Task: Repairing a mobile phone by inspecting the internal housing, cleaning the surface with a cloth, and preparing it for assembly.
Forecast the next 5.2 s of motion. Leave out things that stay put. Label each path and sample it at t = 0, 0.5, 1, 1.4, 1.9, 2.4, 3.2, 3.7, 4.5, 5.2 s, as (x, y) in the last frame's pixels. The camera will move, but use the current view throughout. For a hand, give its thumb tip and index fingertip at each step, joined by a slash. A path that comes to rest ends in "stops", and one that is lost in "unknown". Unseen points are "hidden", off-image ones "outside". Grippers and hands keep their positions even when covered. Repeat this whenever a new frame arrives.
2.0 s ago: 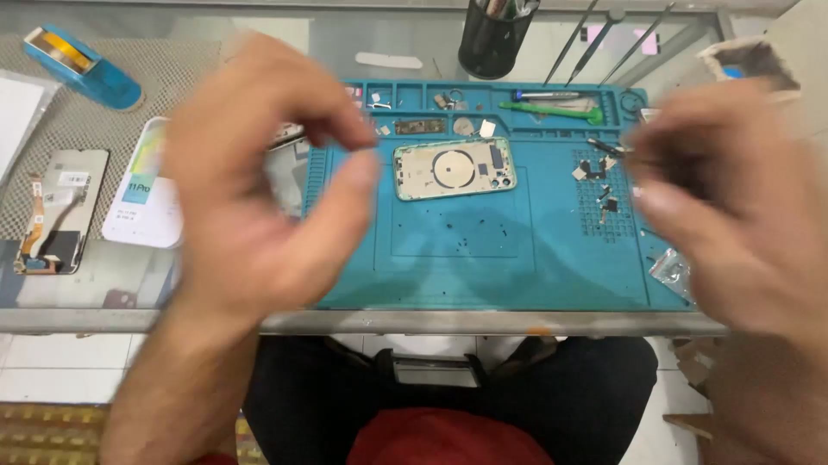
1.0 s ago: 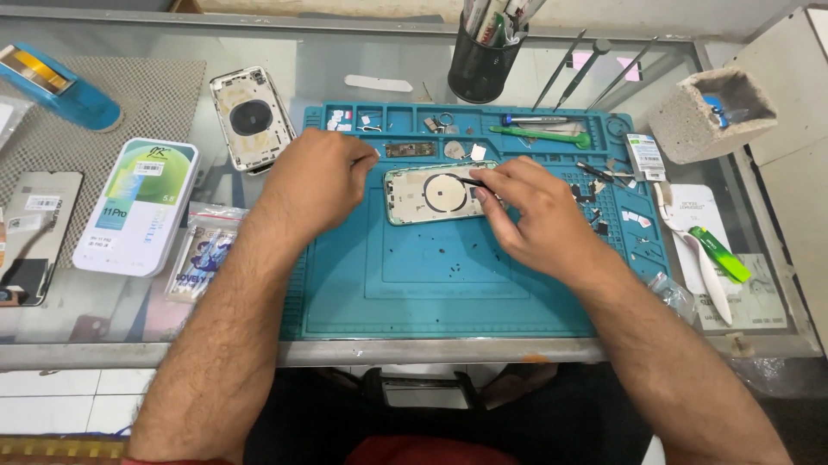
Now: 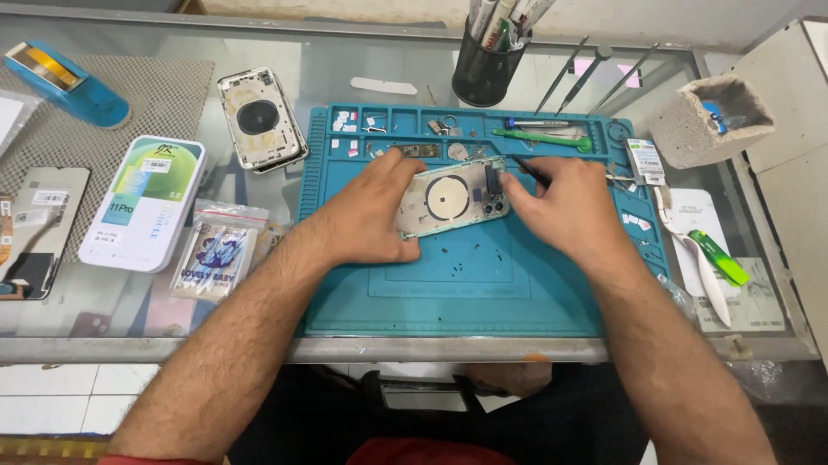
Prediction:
green phone back housing: (448, 199) (461, 181) (435, 161) (438, 180) (427, 203) (423, 203) (427, 203) (426, 203) (428, 163) (432, 152)
thin black tweezers: (530, 171) (553, 160) (464, 200) (456, 213) (452, 227) (451, 231) (428, 249) (429, 251) (435, 229) (443, 228)
left hand: (407, 247)/(423, 168) (430, 198)/(447, 176) (418, 185)/(429, 151) (423, 188)/(447, 135) (413, 209)/(444, 158) (414, 208)/(438, 156) (413, 201)/(435, 153) (415, 202)/(437, 152) (409, 180)/(422, 126) (419, 173)/(416, 118)
right hand: (511, 179)/(521, 181) (526, 149)/(528, 121) (492, 205)/(470, 198) (476, 212)/(458, 212) (456, 237)/(438, 242) (455, 239)/(438, 246) (441, 245)/(427, 243) (441, 252)/(432, 247) (447, 233)/(443, 225) (451, 222)/(445, 223)

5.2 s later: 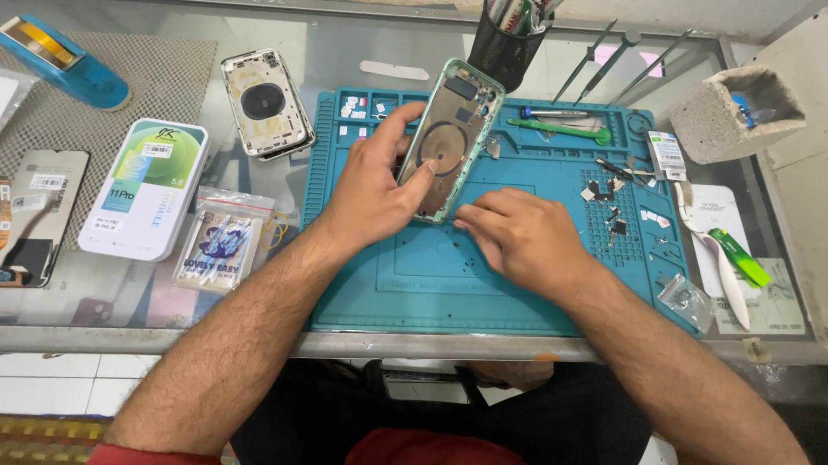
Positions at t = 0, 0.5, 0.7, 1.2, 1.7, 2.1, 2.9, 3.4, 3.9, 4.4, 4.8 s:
thin black tweezers: (455, 222) (474, 218) (481, 217) (499, 213) (489, 206) (484, 211) (483, 210) (492, 205) (480, 211) (476, 214) (483, 211)
left hand: (433, 164)/(433, 105) (424, 166)/(423, 117) (434, 163)/(430, 114) (443, 172)/(436, 121) (439, 172)/(436, 123) (442, 173)/(438, 118) (445, 172)/(427, 119) (444, 171)/(428, 135) (443, 171)/(438, 123) (435, 173)/(420, 112) (429, 168)/(424, 118)
right hand: (465, 216)/(458, 217) (483, 216)/(471, 213) (480, 228)/(470, 228) (499, 220)/(484, 210) (519, 215)/(494, 205) (513, 215)/(498, 216) (501, 225)/(488, 210) (526, 214)/(504, 204) (521, 222)/(488, 208) (516, 224)/(485, 220) (497, 216)/(482, 210)

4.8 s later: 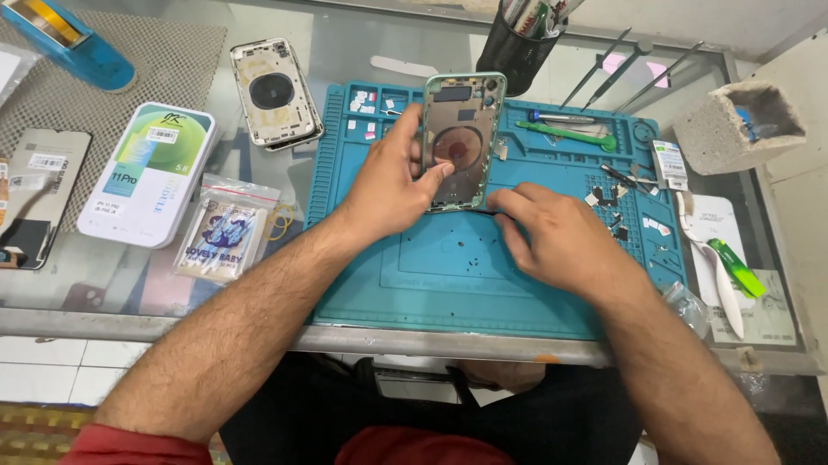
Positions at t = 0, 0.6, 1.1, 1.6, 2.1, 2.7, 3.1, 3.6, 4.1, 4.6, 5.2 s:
thin black tweezers: (489, 212) (487, 203) (482, 197) (494, 205) (494, 206) (478, 202) (478, 199) (491, 208) (471, 203) (493, 211) (465, 216)
left hand: (438, 167)/(435, 117) (443, 155)/(439, 107) (446, 154)/(441, 111) (449, 154)/(442, 111) (453, 157)/(444, 112) (451, 158)/(446, 114) (449, 158)/(442, 112) (450, 155)/(440, 107) (449, 158)/(441, 113) (446, 162)/(439, 117) (448, 174)/(450, 130)
right hand: (503, 218)/(488, 212) (498, 210)/(488, 199) (495, 201)/(490, 202) (488, 214)/(488, 194) (490, 212)/(489, 202) (489, 207)/(487, 205) (490, 207)/(485, 203) (488, 217)/(486, 201) (481, 210)/(477, 205) (486, 213)/(473, 202) (476, 222)/(469, 217)

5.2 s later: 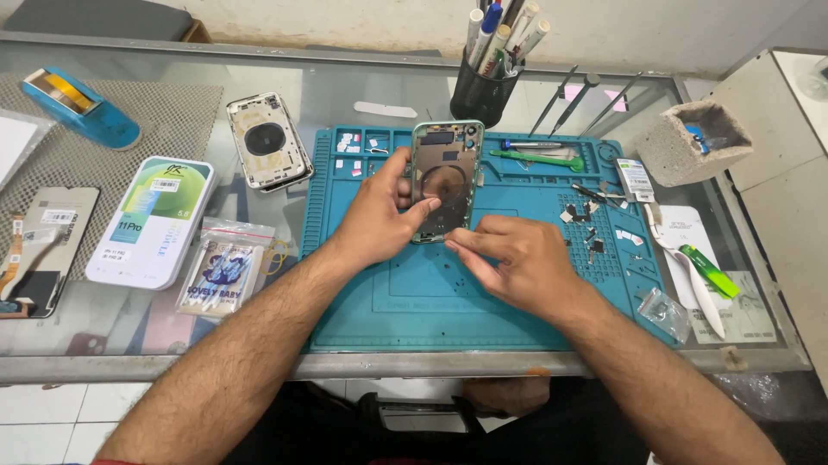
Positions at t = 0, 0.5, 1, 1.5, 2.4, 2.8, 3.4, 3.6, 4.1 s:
green phone back housing: (444, 182) (444, 181) (443, 180) (442, 179) (440, 178) (439, 178) (438, 172) (433, 166) (433, 165)
thin black tweezers: (446, 239) (469, 235) (479, 257) (454, 235) (453, 238) (450, 239) (456, 235) (457, 230) (463, 230)
left hand: (431, 202)/(429, 162) (431, 202)/(427, 157) (429, 202)/(422, 157) (431, 203)/(425, 160) (433, 202)/(426, 161) (435, 202)/(424, 153) (429, 196)/(416, 150) stops
right hand: (457, 244)/(450, 240) (461, 238)/(447, 224) (467, 255)/(454, 250) (485, 238)/(464, 234) (483, 250)/(462, 244) (482, 248)/(456, 241) (468, 245)/(459, 234) (470, 234)/(463, 231) (469, 233)/(456, 223)

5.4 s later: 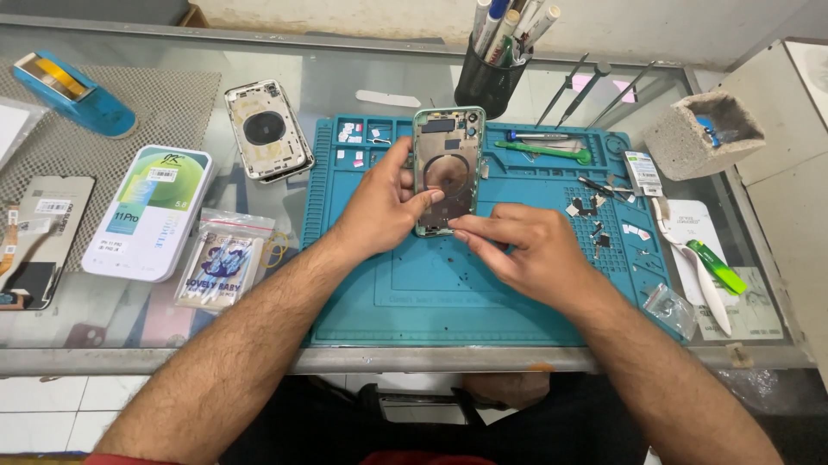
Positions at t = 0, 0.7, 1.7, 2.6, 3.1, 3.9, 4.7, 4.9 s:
green phone back housing: (446, 172) (445, 170) (446, 170) (446, 172) (448, 171) (447, 171) (438, 158) (434, 152)
thin black tweezers: (476, 236) (461, 231) (481, 233) (483, 232) (474, 233) (473, 233) (452, 229) (448, 225)
left hand: (433, 196)/(430, 152) (433, 196)/(428, 149) (433, 193)/(426, 150) (431, 194)/(427, 152) (434, 195)/(424, 147) (436, 194)/(417, 146) (441, 183)/(426, 135) (435, 180)/(420, 136)
right hand: (467, 231)/(455, 226) (485, 235)/(464, 230) (476, 239)/(453, 236) (478, 236)/(459, 238) (466, 240)/(449, 239) (467, 240)/(446, 237) (466, 231)/(456, 227) (461, 230)/(458, 228)

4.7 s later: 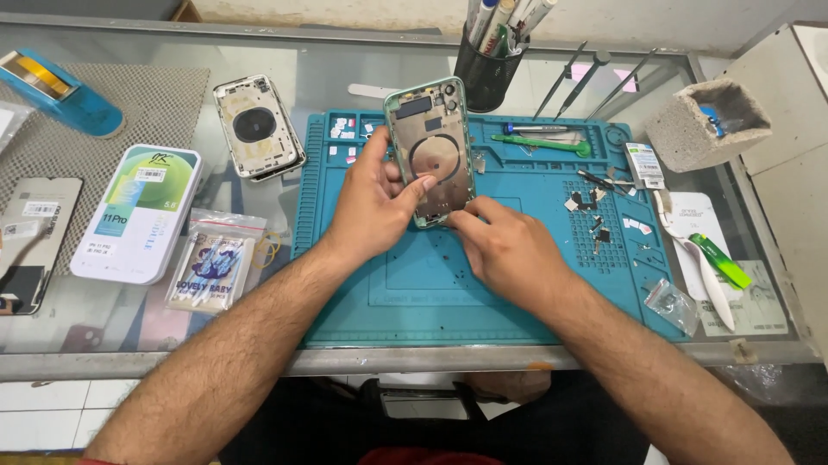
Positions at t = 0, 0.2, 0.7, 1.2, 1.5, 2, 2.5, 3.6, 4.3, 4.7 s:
thin black tweezers: (446, 225) (443, 221) (480, 228) (482, 231) (466, 216) (453, 228) (474, 225) (451, 224) (447, 218) (450, 216)
right hand: (461, 227)/(451, 223) (456, 226)/(452, 224) (455, 223)/(445, 216) (463, 219)/(449, 214) (484, 223)/(458, 209) (473, 232)/(454, 227) (471, 233)/(452, 231) (462, 227)/(454, 221) stops

